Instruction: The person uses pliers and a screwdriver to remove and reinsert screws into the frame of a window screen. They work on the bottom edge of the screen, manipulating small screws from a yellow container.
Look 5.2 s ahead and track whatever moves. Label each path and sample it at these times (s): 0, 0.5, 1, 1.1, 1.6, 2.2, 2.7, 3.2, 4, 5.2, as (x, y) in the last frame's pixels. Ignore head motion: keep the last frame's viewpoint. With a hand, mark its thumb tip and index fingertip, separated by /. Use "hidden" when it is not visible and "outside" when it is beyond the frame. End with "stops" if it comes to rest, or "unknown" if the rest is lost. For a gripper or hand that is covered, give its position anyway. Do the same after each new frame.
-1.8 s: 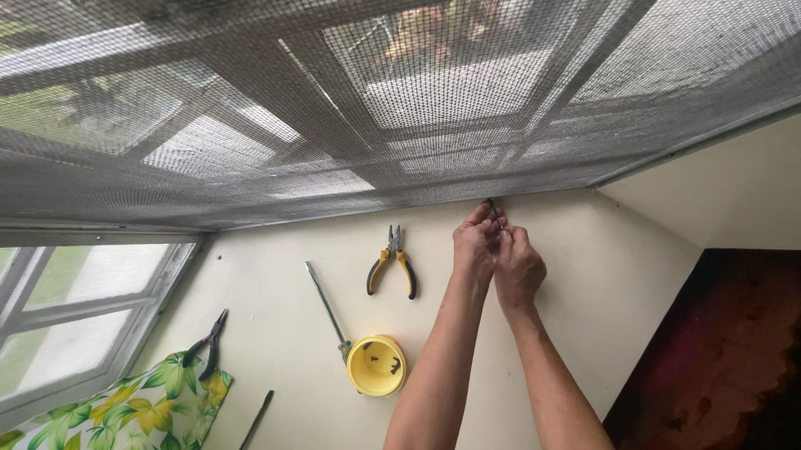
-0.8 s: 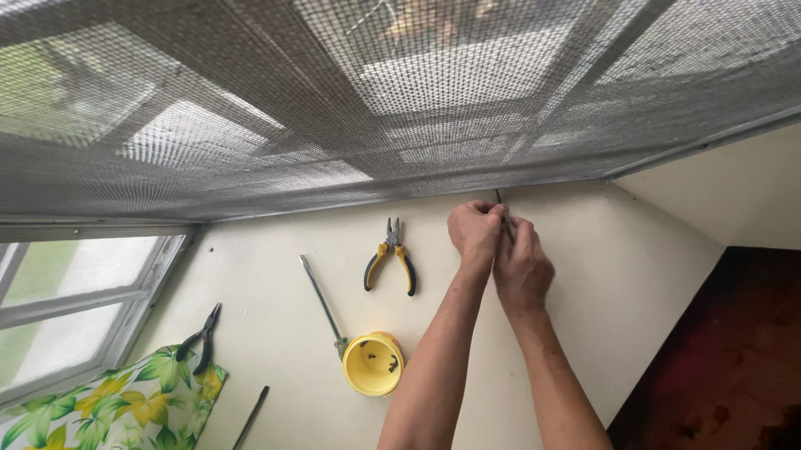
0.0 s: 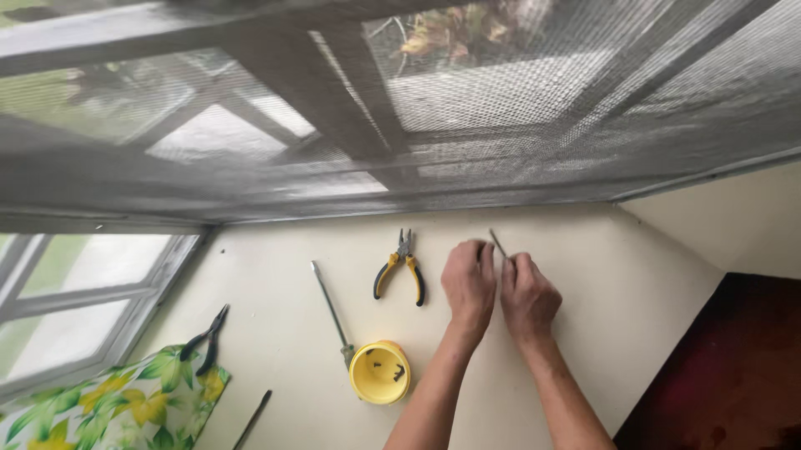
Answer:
yellow and black pliers: (402, 261) (417, 292) (509, 303) (513, 284) (491, 237) (503, 239) (507, 245) (511, 252) (506, 252) (519, 257)
thin metal screwdriver: (501, 249) (435, 275) stops
left hand: (488, 247)/(483, 246) (427, 310)/(414, 299) (499, 323)/(504, 324) (498, 304)/(508, 304) (472, 246)/(476, 251) (496, 263)/(495, 256) (483, 273)/(487, 260) (484, 344)/(468, 303) stops
right hand: (508, 257)/(513, 261) (461, 330)/(466, 326) (520, 315)/(531, 309) (525, 294)/(534, 289) (512, 239)/(523, 241) (515, 243)/(521, 249) (488, 255)/(527, 242) (493, 280)/(517, 270) (487, 271)/(502, 275) (501, 272)/(515, 277)

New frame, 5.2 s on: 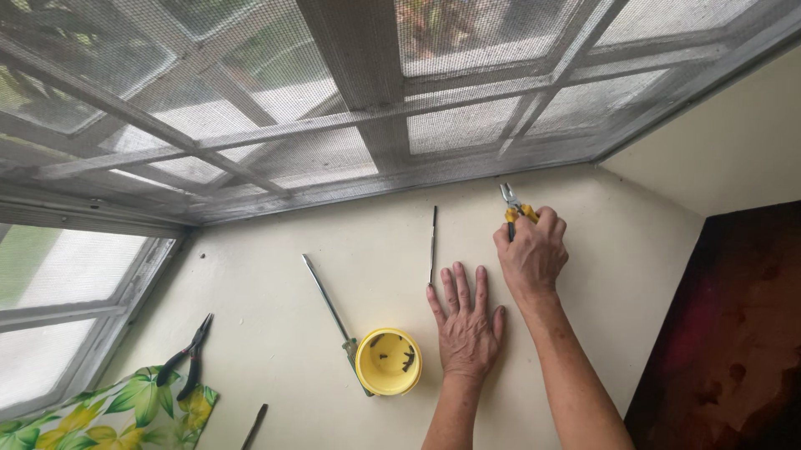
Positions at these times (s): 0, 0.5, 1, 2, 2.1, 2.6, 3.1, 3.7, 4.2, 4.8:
yellow and black pliers: (517, 211) (505, 207) (504, 206) (486, 229) stops
left hand: (500, 308)/(477, 267) (498, 308)/(474, 268) (497, 307)/(473, 267) (500, 311)/(477, 269) (501, 311)/(477, 269) (495, 310)/(474, 267) (487, 311)/(460, 270) outside/(604, 447) outside outside
right hand: (502, 227)/(517, 230) (491, 221)/(505, 227) (489, 219)/(505, 224) (503, 209)/(513, 210) (501, 193)/(508, 191) (496, 175)/(500, 176) (485, 166)/(488, 162) outside/(588, 425) outside outside

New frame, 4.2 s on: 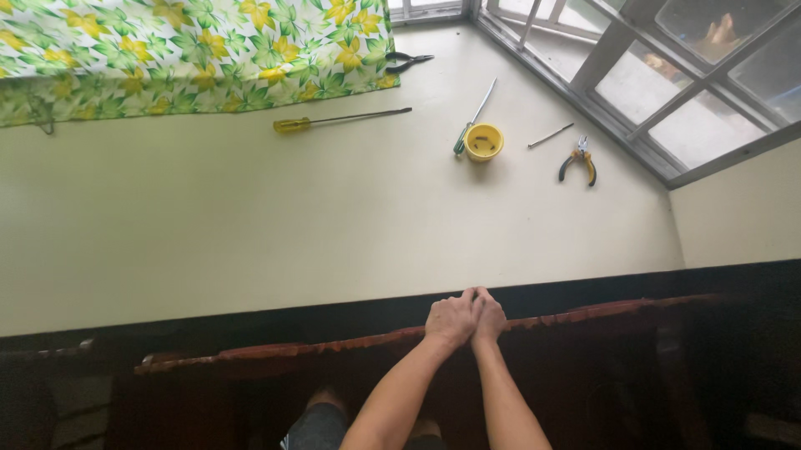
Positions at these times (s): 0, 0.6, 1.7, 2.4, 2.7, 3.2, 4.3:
left hand: (481, 297)/(472, 292) (457, 301)/(453, 303) (472, 164)/(474, 166) (484, 34)/(498, 56) (494, 32)/(508, 57) (489, 27)/(503, 54) (468, 33)/(477, 44)
right hand: (475, 294)/(474, 289) (452, 301)/(454, 298) (485, 194)/(488, 196) (479, 134)/(490, 130) (475, 124)/(487, 119) (462, 140)/(470, 137) (454, 145)/(458, 145)

